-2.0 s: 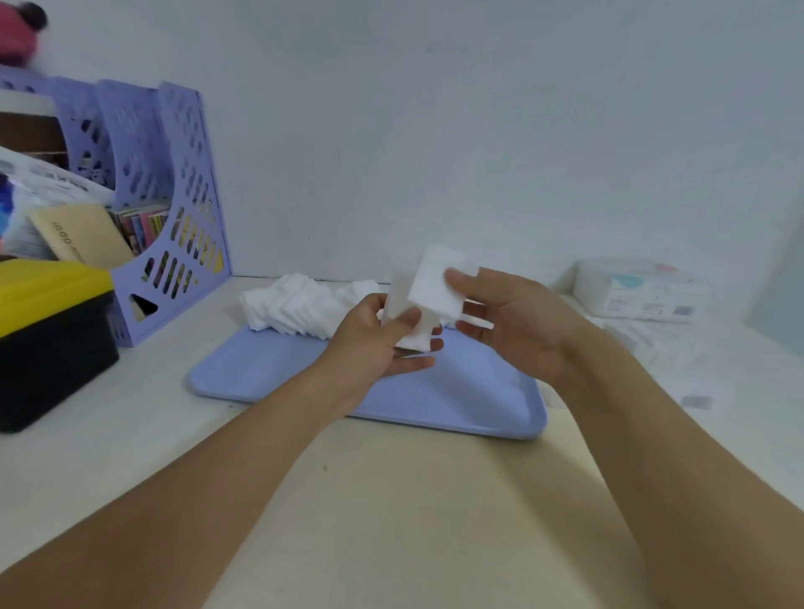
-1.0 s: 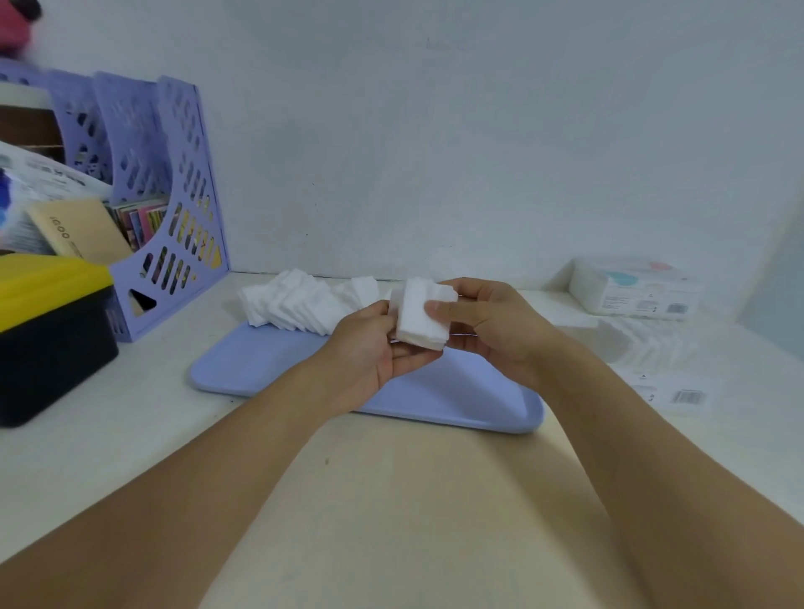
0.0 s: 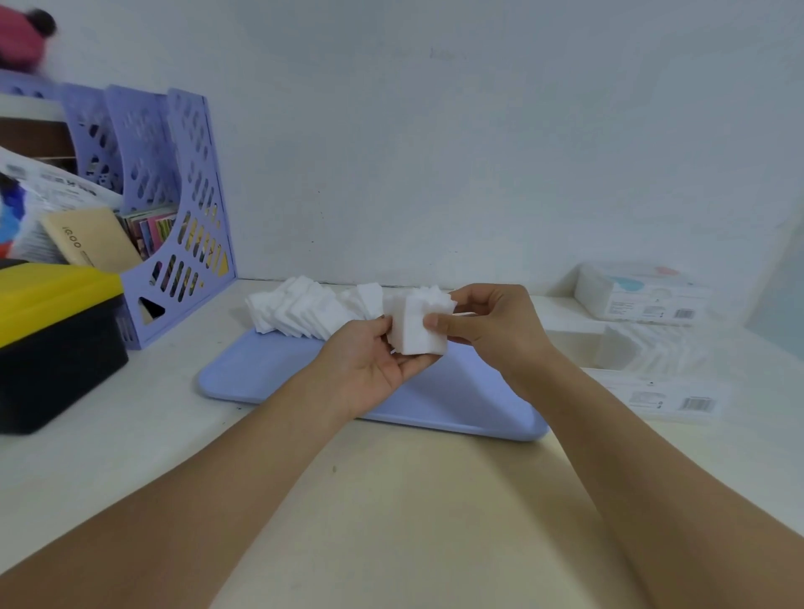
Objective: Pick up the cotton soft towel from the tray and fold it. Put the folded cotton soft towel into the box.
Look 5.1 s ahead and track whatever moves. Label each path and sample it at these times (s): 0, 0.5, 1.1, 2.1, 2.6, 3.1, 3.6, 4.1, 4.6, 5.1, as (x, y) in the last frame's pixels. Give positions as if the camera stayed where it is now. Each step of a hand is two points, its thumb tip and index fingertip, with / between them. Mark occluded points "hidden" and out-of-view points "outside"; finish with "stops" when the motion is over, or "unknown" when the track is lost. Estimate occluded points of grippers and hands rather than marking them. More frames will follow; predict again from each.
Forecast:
stack of white cotton towels: (420, 321) (430, 310) (427, 313) (421, 330) (420, 332) (413, 323) (467, 314) (606, 358) hidden hidden
left hand: (397, 321)/(422, 319) (408, 313)/(426, 305) (419, 315)/(433, 308) (440, 357)/(444, 326) (430, 342)/(434, 321) (404, 268)/(420, 286) (441, 302)/(439, 282) (597, 391)/(589, 365) (583, 377)/(581, 379) (435, 277)/(436, 266)
right hand: (429, 326)/(438, 315) (441, 308)/(441, 298) (437, 309)/(430, 303) (421, 355)/(413, 292) (403, 348)/(405, 295) (408, 313)/(395, 284) (455, 315)/(471, 300) (576, 359)/(602, 334) (568, 357)/(567, 311) (466, 258)/(461, 250)

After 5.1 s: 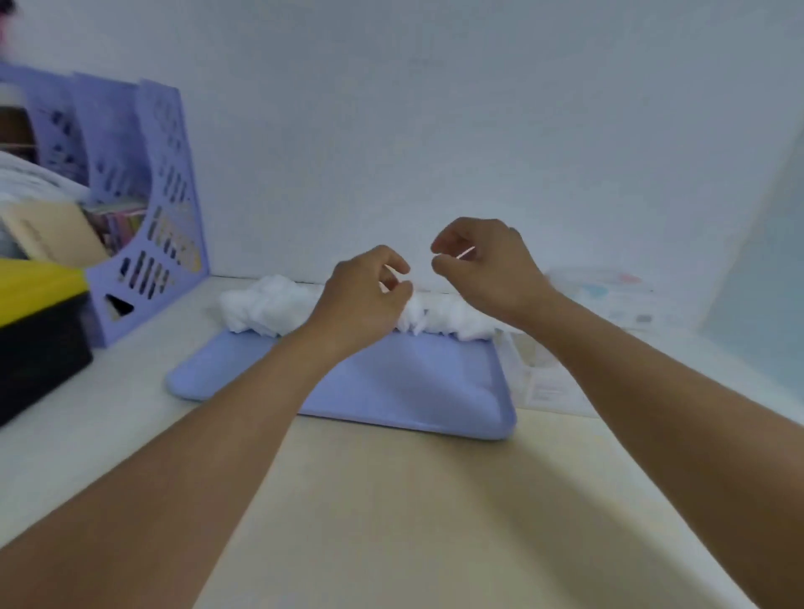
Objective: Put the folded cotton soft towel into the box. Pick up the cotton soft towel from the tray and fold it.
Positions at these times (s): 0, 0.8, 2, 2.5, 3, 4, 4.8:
thick stack of white cotton towels: (278, 306) (264, 304) (403, 296) (475, 279) (453, 312) (450, 301) (450, 320)
left hand: (407, 281)/(408, 270) (235, 331)/(228, 294) (394, 286)/(401, 291) (425, 330)/(439, 311) (431, 330)/(457, 320) (428, 318)/(431, 283) (447, 327)/(440, 299)
right hand: (436, 263)/(432, 255) (253, 327)/(291, 325) (413, 291)/(400, 287) (494, 268)/(493, 270) (462, 311)/(454, 301) (466, 299)/(456, 282) (464, 339)/(446, 294)

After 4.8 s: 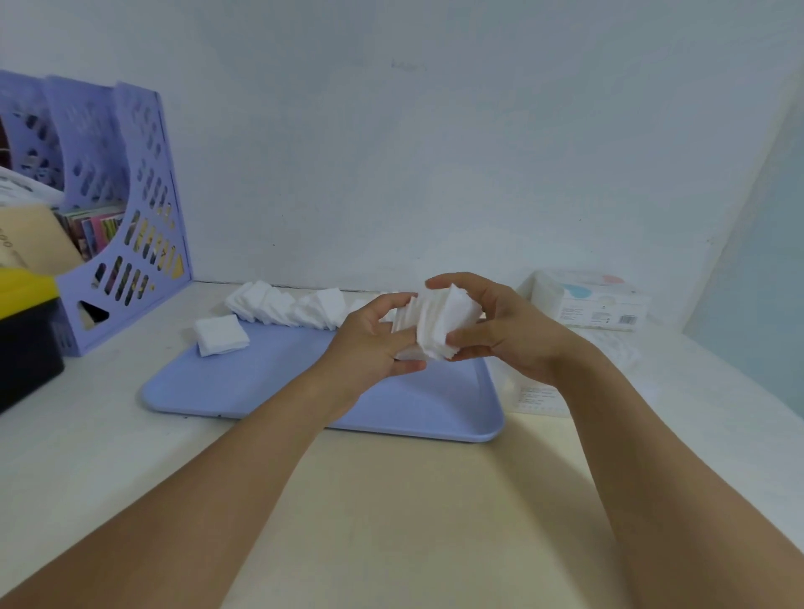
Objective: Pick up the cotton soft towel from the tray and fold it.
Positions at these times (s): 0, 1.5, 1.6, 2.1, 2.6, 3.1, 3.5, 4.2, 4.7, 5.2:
thick stack of white cotton towels: (435, 323) (437, 317) (441, 314) (433, 315) (431, 316) (433, 317) (436, 309) (432, 319) (422, 323) (409, 321)
left hand: (430, 331)/(424, 302) (414, 319)/(430, 324) (414, 319)/(430, 323) (414, 321)/(430, 320) (423, 334)/(430, 325) (416, 334)/(426, 330) (416, 332)/(423, 328) (414, 317)/(423, 324) (418, 323)/(425, 323) (408, 321)/(418, 323)
right hand: (448, 343)/(430, 297) (453, 327)/(441, 282) (455, 321)/(448, 279) (444, 314)/(443, 290) (446, 312)/(448, 292) (449, 308)/(442, 294) (456, 301)/(447, 286) (452, 317)/(438, 304) (440, 321)/(446, 282) (408, 328)/(423, 310)

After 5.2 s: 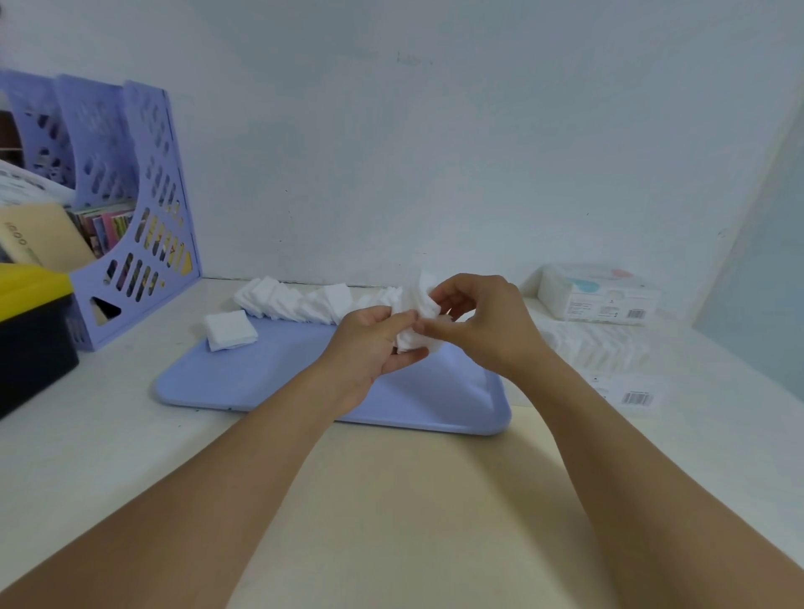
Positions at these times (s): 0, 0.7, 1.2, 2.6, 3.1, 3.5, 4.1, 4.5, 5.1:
thick stack of white cotton towels: (416, 315) (418, 315) (415, 320) (422, 318) (432, 316) (427, 319) (415, 312) (412, 326) (412, 328)
left hand: (415, 315)/(425, 317) (409, 317)/(420, 317) (415, 328)/(423, 324) (411, 297)/(428, 307) (413, 303)/(422, 310) (421, 302)/(443, 302) (404, 287)/(445, 297) (430, 291)/(445, 300) (433, 298)/(448, 305)
right hand: (415, 323)/(430, 305) (419, 318)/(431, 307) (425, 328)/(430, 319) (423, 312)/(430, 299) (434, 309)/(433, 303) (414, 307)/(422, 268) (385, 362)/(412, 242) (385, 366)/(396, 264) (394, 375)/(397, 263)

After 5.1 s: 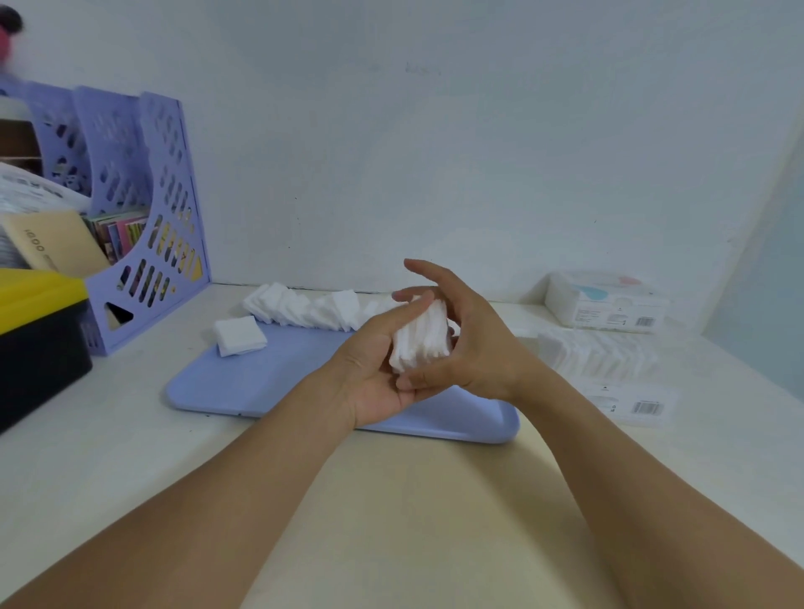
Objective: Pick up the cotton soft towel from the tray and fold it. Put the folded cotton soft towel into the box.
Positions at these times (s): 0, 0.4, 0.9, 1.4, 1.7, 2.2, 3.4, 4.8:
thick stack of white cotton towels: (421, 335) (423, 333) (418, 342) (416, 340) (429, 352) (443, 327) (558, 366) hidden
left hand: (442, 306)/(457, 312) (420, 273)/(458, 306) (455, 344)/(462, 334) (457, 348)/(466, 333) (447, 381)/(472, 346) (435, 326)/(438, 309) (531, 406)/(533, 375) (246, 330)/(233, 330)
right hand: (403, 382)/(406, 270) (398, 374)/(401, 271) (397, 384)/(395, 288) (394, 398)/(393, 286) (456, 350)/(409, 292) (442, 324)/(428, 289) (521, 361)/(554, 335) (382, 358)/(374, 353)

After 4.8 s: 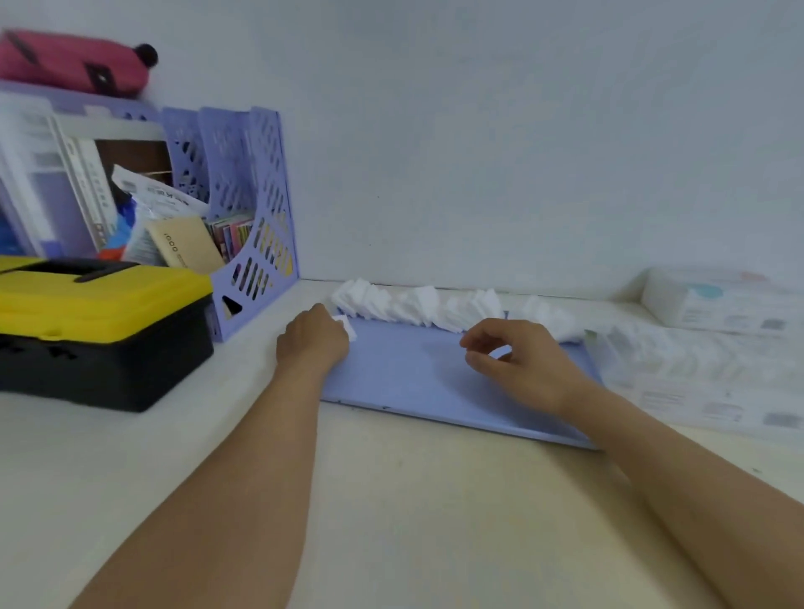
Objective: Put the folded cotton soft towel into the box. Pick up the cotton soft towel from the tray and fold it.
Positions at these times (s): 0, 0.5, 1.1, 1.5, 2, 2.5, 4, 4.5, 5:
small stack of white cotton towels: (340, 329) (355, 341) (524, 322) (529, 311) (527, 320) (535, 319) (646, 292) (652, 339) hidden
left hand: (337, 323)/(324, 322) (348, 334)/(336, 319) (537, 342)/(509, 283) (514, 316)/(517, 305) (500, 313)/(517, 310) (507, 306)/(523, 306) (662, 357)/(644, 337) (662, 356)/(625, 370) (659, 366)/(633, 377)
right hand: (471, 354)/(463, 349) (477, 357)/(471, 349) (525, 328)/(521, 305) (534, 316)/(543, 301) (539, 309)/(551, 312) (542, 312)/(549, 307) (646, 265)/(649, 302) (639, 319)/(662, 338) (646, 345)/(648, 346)

